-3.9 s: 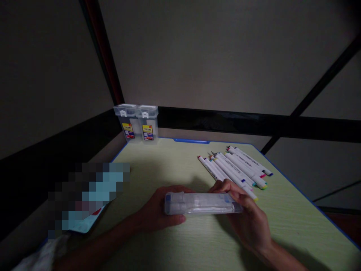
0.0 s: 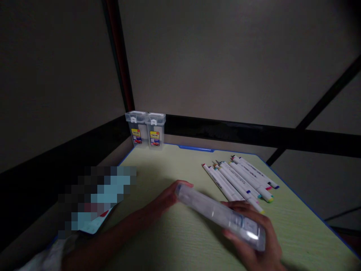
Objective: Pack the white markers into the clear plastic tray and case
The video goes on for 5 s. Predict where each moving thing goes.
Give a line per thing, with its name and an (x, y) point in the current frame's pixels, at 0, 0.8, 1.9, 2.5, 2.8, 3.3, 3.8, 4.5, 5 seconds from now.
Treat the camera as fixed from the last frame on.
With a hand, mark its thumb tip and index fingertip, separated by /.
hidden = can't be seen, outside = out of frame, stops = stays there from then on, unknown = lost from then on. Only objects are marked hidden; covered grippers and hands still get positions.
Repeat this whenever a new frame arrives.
flat clear marker case with white label: (220, 215) (206, 191) (190, 186) (188, 186) (187, 186) (188, 186) (183, 185) (176, 177) (165, 167)
left hand: (179, 195)/(192, 189) (185, 189)/(184, 184) (174, 181)/(175, 177) (169, 182)/(171, 178) (168, 181)/(170, 181) (169, 182)/(171, 172) (192, 211)/(196, 193) (188, 201)/(187, 183) (175, 186)/(173, 172)

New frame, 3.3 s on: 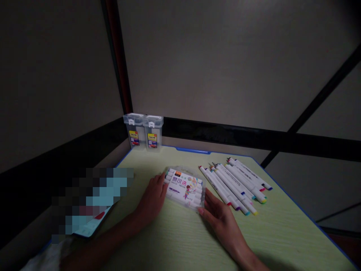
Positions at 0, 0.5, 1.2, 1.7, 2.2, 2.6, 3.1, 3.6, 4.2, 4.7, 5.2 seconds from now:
flat clear marker case with white label: (184, 188) (179, 187) (173, 179) (162, 169) (151, 165) (146, 164) (136, 162) (134, 162) stops
left hand: (165, 184)/(168, 174) (188, 213)/(192, 195) (184, 202)/(184, 185) (171, 188)/(170, 174) (164, 182)/(160, 169) (161, 179)/(156, 165) (153, 173)/(145, 162) (152, 173)/(142, 162) (150, 173)/(141, 162) (151, 167)/(143, 159) (156, 135)/(147, 117)
right hand: (198, 208)/(198, 186) (198, 207)/(199, 188) (201, 206)/(198, 189) (200, 208)/(197, 191) (199, 210)/(196, 192) (199, 211)/(196, 193) (199, 212)/(196, 195) (197, 215)/(193, 196) (197, 215)/(193, 198) stops

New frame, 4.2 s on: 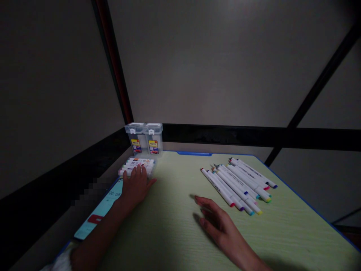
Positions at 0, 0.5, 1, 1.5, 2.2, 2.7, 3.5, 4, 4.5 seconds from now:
tall clear plastic box with hinged lid: (136, 139) (136, 139) (136, 139) (136, 139) (136, 138) (135, 139) (121, 124) (166, 161) (193, 178)
left hand: (153, 178)/(144, 168) (154, 173)/(146, 165) (156, 142)/(147, 126) (159, 137)/(151, 126) (139, 133)/(133, 127) (140, 134)/(128, 126) (128, 128)/(103, 107) (169, 174)/(169, 160) (185, 206)/(199, 206)
right hand: (198, 217)/(195, 200) (197, 217)/(194, 201) (198, 219)/(194, 200) (198, 220)/(194, 201) (198, 219)/(193, 198) (199, 219)/(194, 198) (196, 220)/(192, 201) (205, 204)/(200, 191) (219, 190)/(205, 183)

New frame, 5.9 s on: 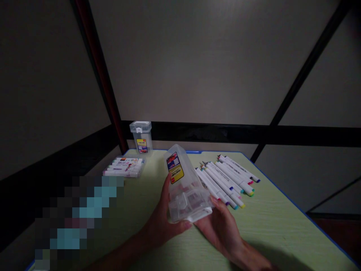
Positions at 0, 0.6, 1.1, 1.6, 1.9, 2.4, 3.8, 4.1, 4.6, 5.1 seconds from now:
tall clear plastic box with hinged lid: (186, 184) (179, 183) (182, 190) (184, 188) (188, 181) (189, 192) (195, 190) stops
left hand: (189, 224)/(169, 176) (184, 215)/(171, 177) (186, 220)/(177, 181) (187, 219)/(177, 184) (187, 222)/(163, 171) (159, 175)/(159, 167) (184, 203)/(180, 186) (184, 204)/(179, 187) (183, 203)/(180, 185) (181, 203)/(176, 183)
right hand: (211, 197)/(198, 184) (201, 195)/(194, 181) (198, 207)/(194, 193) (188, 215)/(194, 186) (199, 203)/(201, 183) (217, 187)/(208, 180) (218, 182)/(219, 168) (217, 179)/(219, 170) (221, 182)/(222, 177) (226, 179)/(232, 162)

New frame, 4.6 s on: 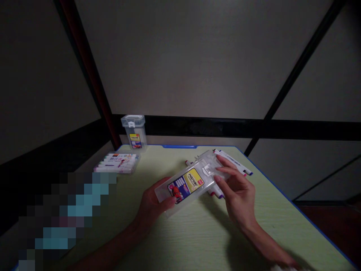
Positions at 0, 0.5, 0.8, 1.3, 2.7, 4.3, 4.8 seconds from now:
tall clear plastic box with hinged lid: (189, 184) (189, 185) (187, 185) (181, 176) (164, 177) (164, 175) (162, 172)
left hand: (177, 198)/(174, 180) (175, 198)/(171, 179) (171, 195)/(168, 178) unknown
right hand: (216, 176)/(217, 171) (220, 173)/(227, 155) (220, 172)/(217, 159) (243, 164)/(224, 158) (180, 228)/(177, 190) (174, 219)/(180, 218) (177, 215)/(174, 225)

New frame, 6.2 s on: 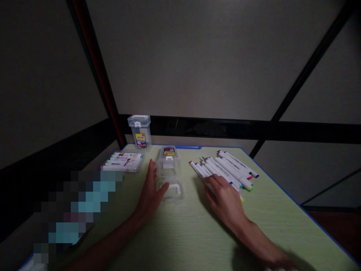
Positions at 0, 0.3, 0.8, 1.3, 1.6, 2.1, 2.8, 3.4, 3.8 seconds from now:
white marker with red ends: (199, 172) (199, 172) (200, 178) (196, 170) (187, 175) (179, 188) (183, 202) stops
left hand: (168, 182)/(151, 160) (163, 181)/(153, 160) (163, 181)/(159, 161) (160, 179)/(156, 159) (163, 180)/(153, 158) (165, 186)/(160, 167) (177, 204)/(174, 199) (182, 210)/(175, 203) (182, 210)/(175, 202)
right hand: (207, 188)/(203, 184) (212, 186)/(211, 184) (204, 190)/(209, 194) (204, 184)/(207, 192) (201, 190)/(204, 194) (198, 193)/(201, 197) (206, 195)/(208, 210) (203, 194)/(212, 212) (203, 194)/(211, 211)

